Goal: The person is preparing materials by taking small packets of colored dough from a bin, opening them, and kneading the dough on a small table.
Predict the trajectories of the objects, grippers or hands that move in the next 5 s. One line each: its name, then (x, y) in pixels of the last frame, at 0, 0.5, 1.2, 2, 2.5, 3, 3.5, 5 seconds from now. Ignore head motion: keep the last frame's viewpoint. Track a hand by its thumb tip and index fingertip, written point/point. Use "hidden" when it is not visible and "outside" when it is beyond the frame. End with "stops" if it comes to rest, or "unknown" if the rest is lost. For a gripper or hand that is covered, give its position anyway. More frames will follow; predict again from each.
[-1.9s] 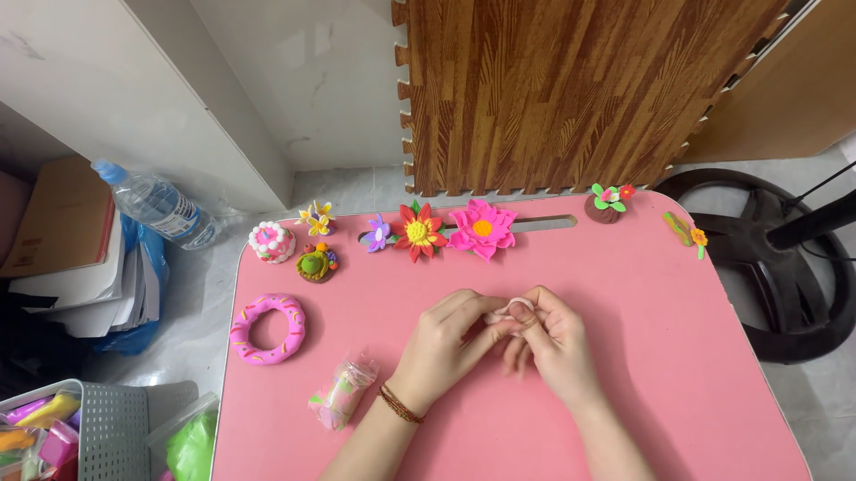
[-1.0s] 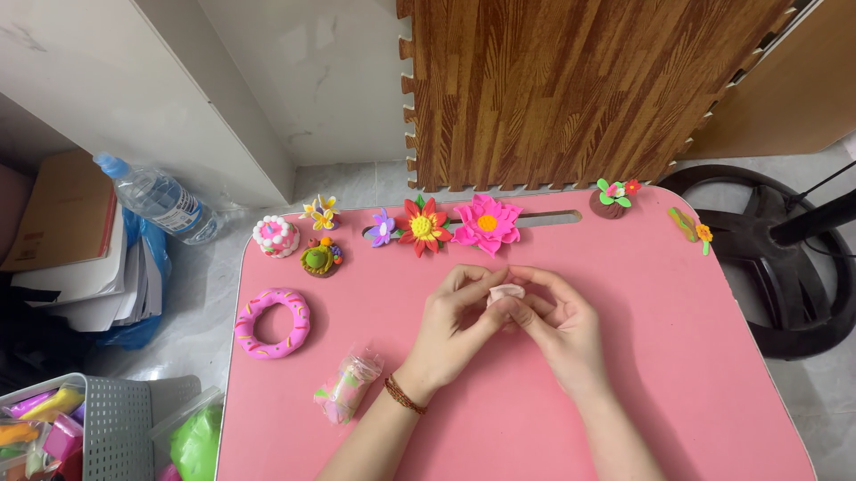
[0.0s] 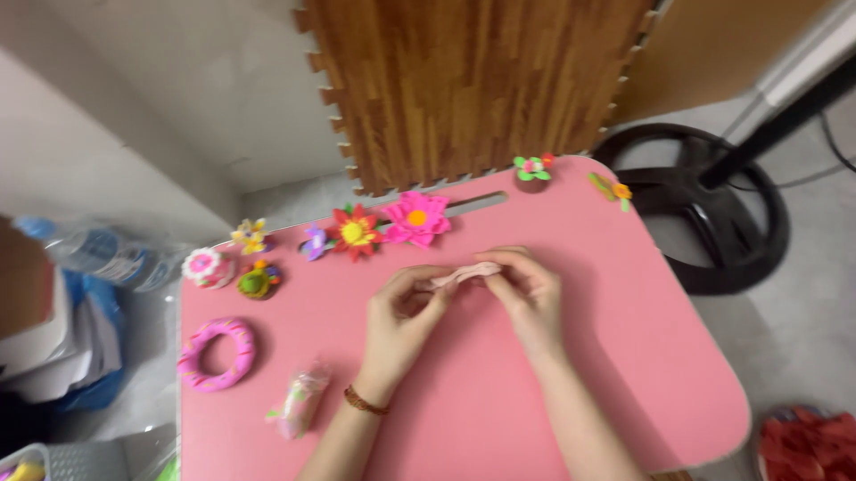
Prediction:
pale pink dough lump: (467, 274) (485, 282) (446, 298) (403, 300) (405, 284) (399, 286) (392, 300) (422, 373)
clear packet of pale pink dough: (301, 401) (301, 401) (301, 401) (301, 401) (301, 401) (301, 401) hidden (371, 343)
left hand: (452, 290)/(449, 271) (483, 289)/(476, 272) (457, 320)/(445, 282) (376, 321)/(387, 299) (354, 291)/(356, 293) (376, 313)/(393, 277) (345, 337)/(332, 298) (388, 355)/(383, 321)
right hand: (486, 272)/(479, 259) (519, 282)/(497, 270) (466, 308)/(445, 285) (414, 306)/(402, 310) (445, 274)/(438, 273) (412, 306)/(410, 277) (409, 304)/(398, 290) (387, 365)/(381, 343)

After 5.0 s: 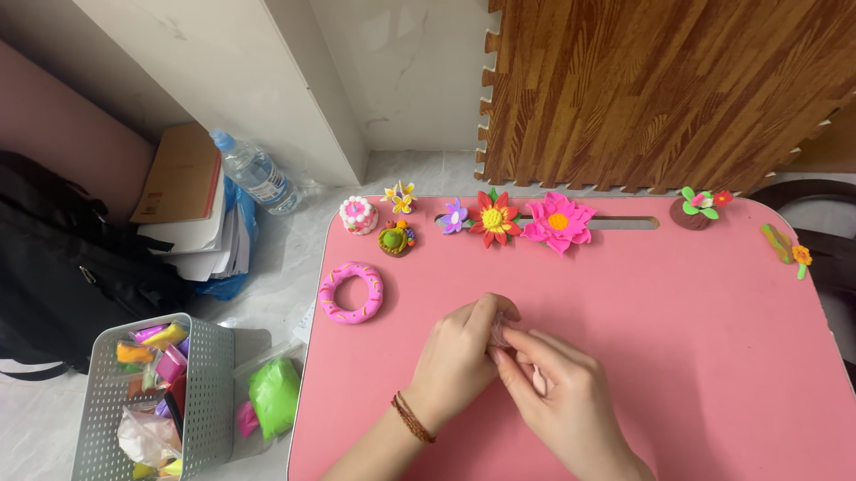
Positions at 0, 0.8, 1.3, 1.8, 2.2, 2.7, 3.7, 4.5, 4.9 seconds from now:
pale pink dough lump: (538, 379) (630, 374) (634, 371) (629, 367) (639, 377) (636, 393) (651, 334) (678, 334) (678, 334)
clear packet of pale pink dough: (499, 334) (527, 355) (528, 337) (546, 334) (543, 335) (553, 341) (515, 315) (533, 323) (544, 329)
left hand: (500, 349)/(508, 316) (547, 372)/(557, 353) (544, 344)/(554, 340) (559, 343)/(561, 332) (567, 349)/(565, 328) (572, 346)/(574, 339) (531, 320)/(525, 301) (557, 327)/(550, 308) (577, 353)/(563, 316)
right hand: (503, 359)/(503, 337) (564, 378)/(575, 379) (570, 358)/(577, 344) (591, 350)/(597, 329) (585, 355)/(587, 349) (588, 357)/(597, 347) (617, 330)/(622, 298) (577, 347)/(577, 335) (587, 349)/(589, 345)

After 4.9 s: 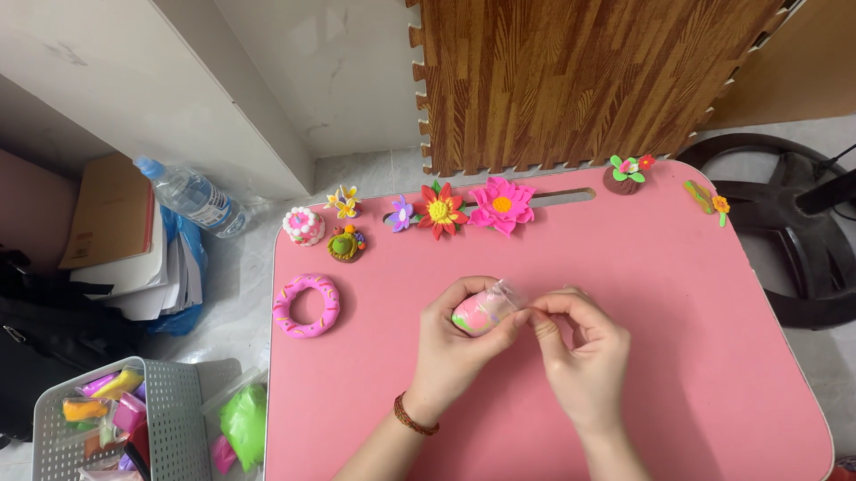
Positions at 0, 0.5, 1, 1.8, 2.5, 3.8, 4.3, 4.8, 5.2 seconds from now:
clear packet of pale pink dough: (487, 307) (488, 318) (491, 317) (499, 318) (513, 311) (523, 322) (521, 328) (191, 311) (100, 453)
left hand: (519, 325)/(504, 293) (514, 336)/(510, 301) (521, 330)/(511, 311) (522, 332)/(516, 308) (530, 321)/(517, 298) (540, 339)/(526, 311) (528, 352)/(522, 315) (186, 337)/(187, 305) (83, 457)/(91, 461)
right hand: (531, 320)/(531, 316) (523, 350)/(528, 319) (516, 359)/(524, 341) (537, 337)/(539, 306) (544, 317)/(544, 307) (547, 310)/(545, 306) (548, 319)/(544, 311) (559, 316)/(537, 299) (587, 317)/(568, 309)

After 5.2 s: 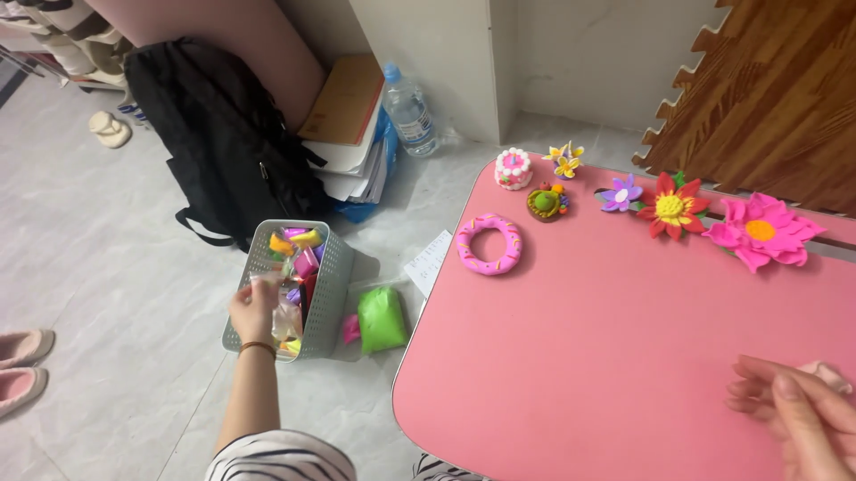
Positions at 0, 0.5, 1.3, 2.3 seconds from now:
bag of green dough: (381, 318) (381, 318) (221, 241) (217, 345)
small magenta dough packet: (350, 329) (350, 329) (350, 329) (240, 267)
left hand: (256, 282)/(257, 287) (313, 272)/(301, 258) (240, 244)/(193, 221) (264, 276)/(229, 252)
right hand: (789, 389)/(759, 368) (808, 415)/(781, 392) outside/(838, 411) (850, 454)/(822, 432)

